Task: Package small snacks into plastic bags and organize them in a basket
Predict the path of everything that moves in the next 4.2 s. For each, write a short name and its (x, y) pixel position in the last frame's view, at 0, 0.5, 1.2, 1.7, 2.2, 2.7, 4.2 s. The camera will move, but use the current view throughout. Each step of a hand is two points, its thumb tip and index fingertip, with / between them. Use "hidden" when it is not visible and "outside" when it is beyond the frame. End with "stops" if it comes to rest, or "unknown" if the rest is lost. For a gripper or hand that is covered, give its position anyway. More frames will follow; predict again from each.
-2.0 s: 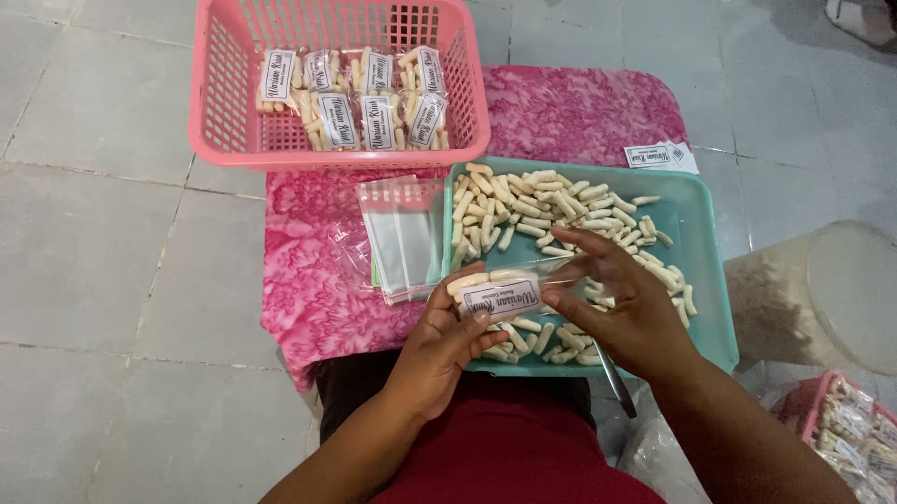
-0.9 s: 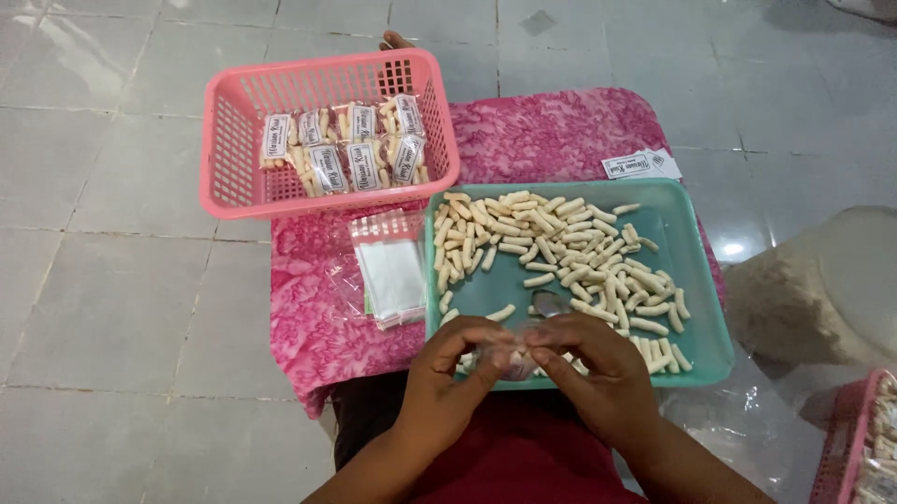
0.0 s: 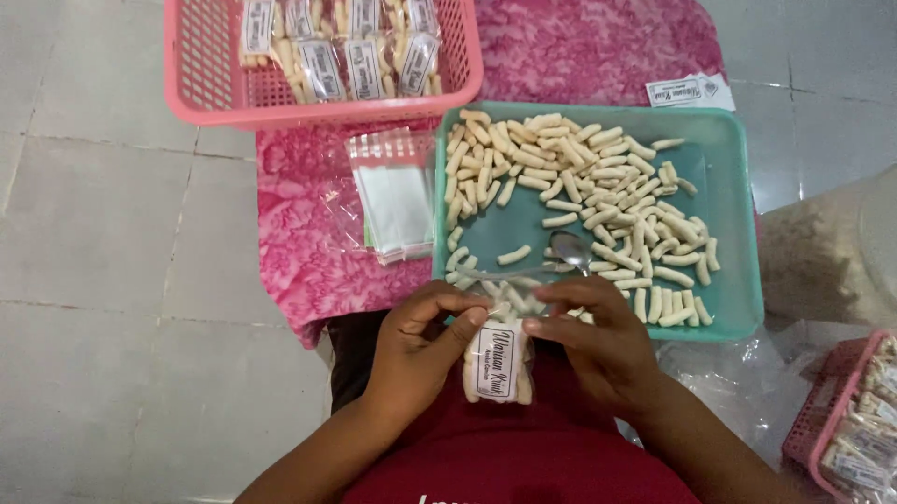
labeled snack packet: (499, 356) (509, 373) (494, 378) (497, 403) (497, 411) (493, 388) (385, 247)
left hand: (478, 320)/(485, 312) (444, 320)/(440, 277) (486, 346)/(502, 344) (487, 363)/(494, 350) (469, 353)/(476, 337) (459, 351)/(460, 327) (374, 258)/(345, 240)
right hand: (545, 331)/(527, 328) (515, 345)/(517, 335) (517, 324)/(506, 334) (511, 350)/(504, 355) (523, 359)/(507, 347) (526, 340)/(511, 323) (541, 341)/(533, 274)

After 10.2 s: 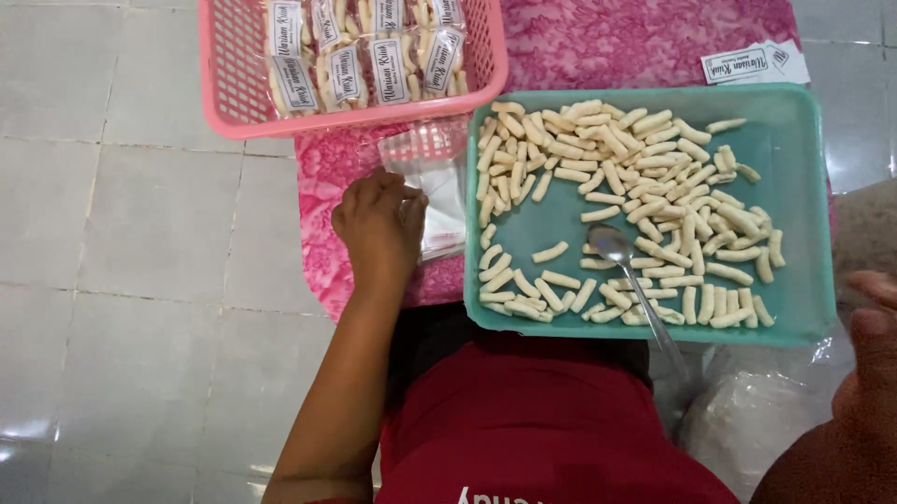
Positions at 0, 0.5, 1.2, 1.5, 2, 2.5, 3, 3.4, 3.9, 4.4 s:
clear unlabeled plastic bag: (432, 196) (454, 233) (533, 290) (540, 274) (510, 290) (517, 313) (516, 300) (558, 263) (549, 255) (528, 293)
left hand: (425, 207)/(416, 197) (437, 264)/(429, 254) (549, 303)/(556, 278) (552, 304)/(545, 281) (530, 281)/(518, 286) (550, 315)/(544, 301) (528, 285)/(514, 296) (531, 311)/(512, 242) (535, 300)/(517, 248) (524, 286)/(521, 281)
right hand: (863, 311)/(870, 280) (695, 316)/(704, 292) (592, 316)/(580, 307) (589, 312)/(583, 303) (627, 309)/(616, 293) (586, 323)/(582, 305) (579, 326)/(569, 305) (616, 320)/(602, 269) (609, 332)/(578, 273) (590, 329)/(572, 304)

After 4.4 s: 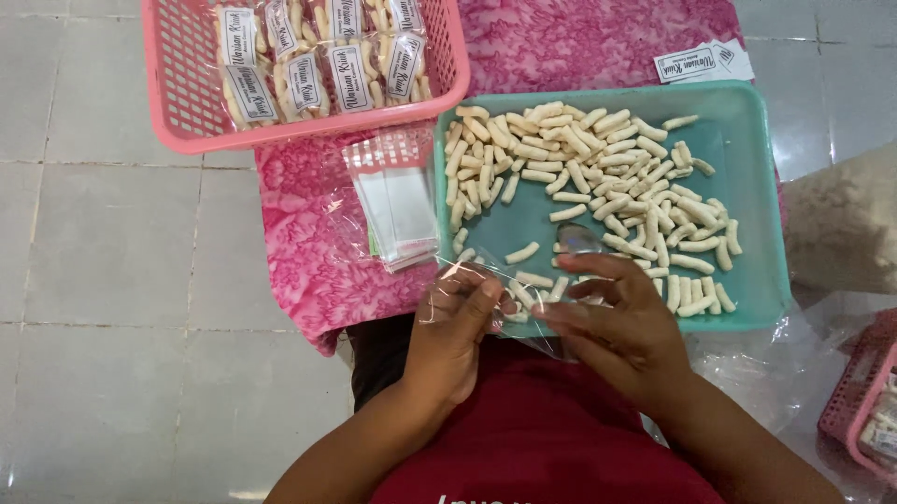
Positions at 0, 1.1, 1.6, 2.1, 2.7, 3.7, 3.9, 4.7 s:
clear unlabeled plastic bag: (498, 298) (475, 297) (413, 282) (427, 283) (432, 266) (440, 260) (437, 262) (418, 256)
metal spoon: (584, 248) (584, 248) (602, 286) (812, 238) (626, 257) (501, 292) (556, 265) (603, 252)
left hand: (493, 292)/(491, 287) (414, 257)/(408, 233) (342, 244)/(349, 230) (352, 246)/(364, 229) (365, 243)/(367, 219) (365, 237)/(382, 222) (361, 241)/(382, 226) (358, 243)/(375, 228)
right hand: (559, 330)/(540, 307) (581, 337)/(546, 317) (634, 328)/(595, 316) (821, 249)/(844, 240) (634, 260)/(631, 240) (532, 318)/(533, 311) (631, 321)/(631, 313) (618, 244)/(613, 231)

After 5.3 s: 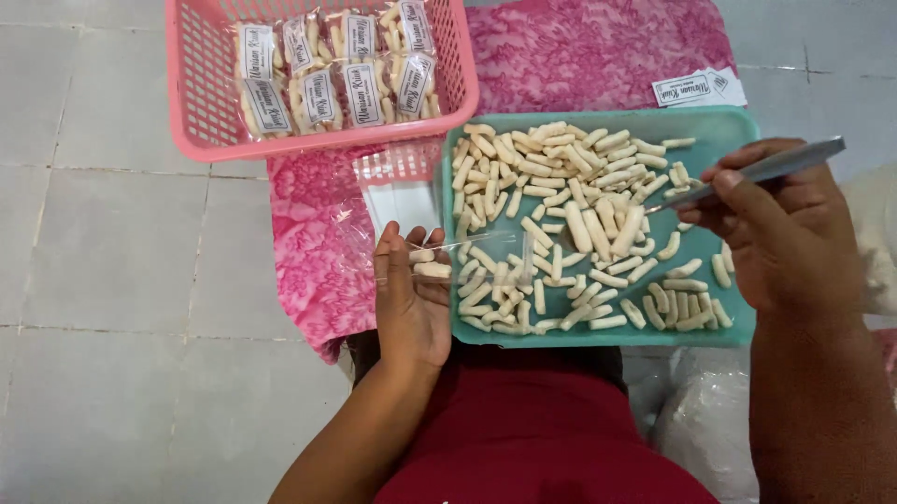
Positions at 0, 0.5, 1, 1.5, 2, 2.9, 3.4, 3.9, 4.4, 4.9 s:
clear unlabeled plastic bag: (455, 258) (484, 251) (480, 245) (471, 247) (463, 243) (462, 242) (464, 236) (494, 227) (502, 250) (506, 246)
metal spoon: (701, 193) (611, 226) (730, 201) (601, 244) (587, 264) (563, 263) (670, 208) (659, 253) (674, 272) (620, 296)
left hand: (393, 247)/(393, 224) (416, 241)/(421, 226) (397, 241)/(422, 228) (391, 241)/(403, 224) (387, 239)/(392, 223) (390, 237)/(393, 226) (393, 237)/(396, 219) (408, 228)/(423, 213) (421, 226)/(444, 219) (421, 223)/(443, 217)
right hand: (726, 185)/(731, 161) (617, 227)/(648, 207) (794, 214)/(814, 205) (617, 237)/(611, 230) (618, 240)/(613, 232) (579, 244)/(572, 238) (696, 196)/(691, 181) (672, 259)/(708, 240) (752, 363)/(819, 362) (648, 339)/(623, 322)

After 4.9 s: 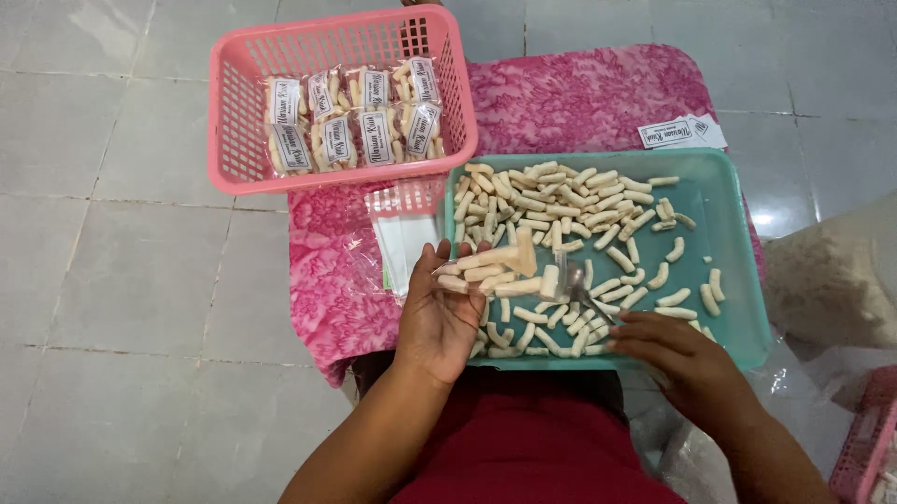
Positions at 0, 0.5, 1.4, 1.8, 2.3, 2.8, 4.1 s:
clear unlabeled plastic bag: (502, 272) (509, 281) (526, 294) (538, 282) (524, 267) (528, 271) (536, 295)
metal spoon: (603, 312) (608, 335) (608, 335) (608, 335) (608, 335) (608, 335) hidden
left hand: (425, 251)/(444, 246) (439, 258)/(452, 245) (457, 260)/(480, 259) (462, 271)/(521, 262) (508, 299)/(520, 277) (501, 293)/(508, 279) (528, 308)/(515, 280)
right hand: (638, 362)/(613, 345) (603, 354)/(637, 258) (576, 308)/(590, 291) (586, 290)/(597, 272) (595, 287)/(584, 268) (638, 267)/(663, 219) (545, 322)/(540, 276)

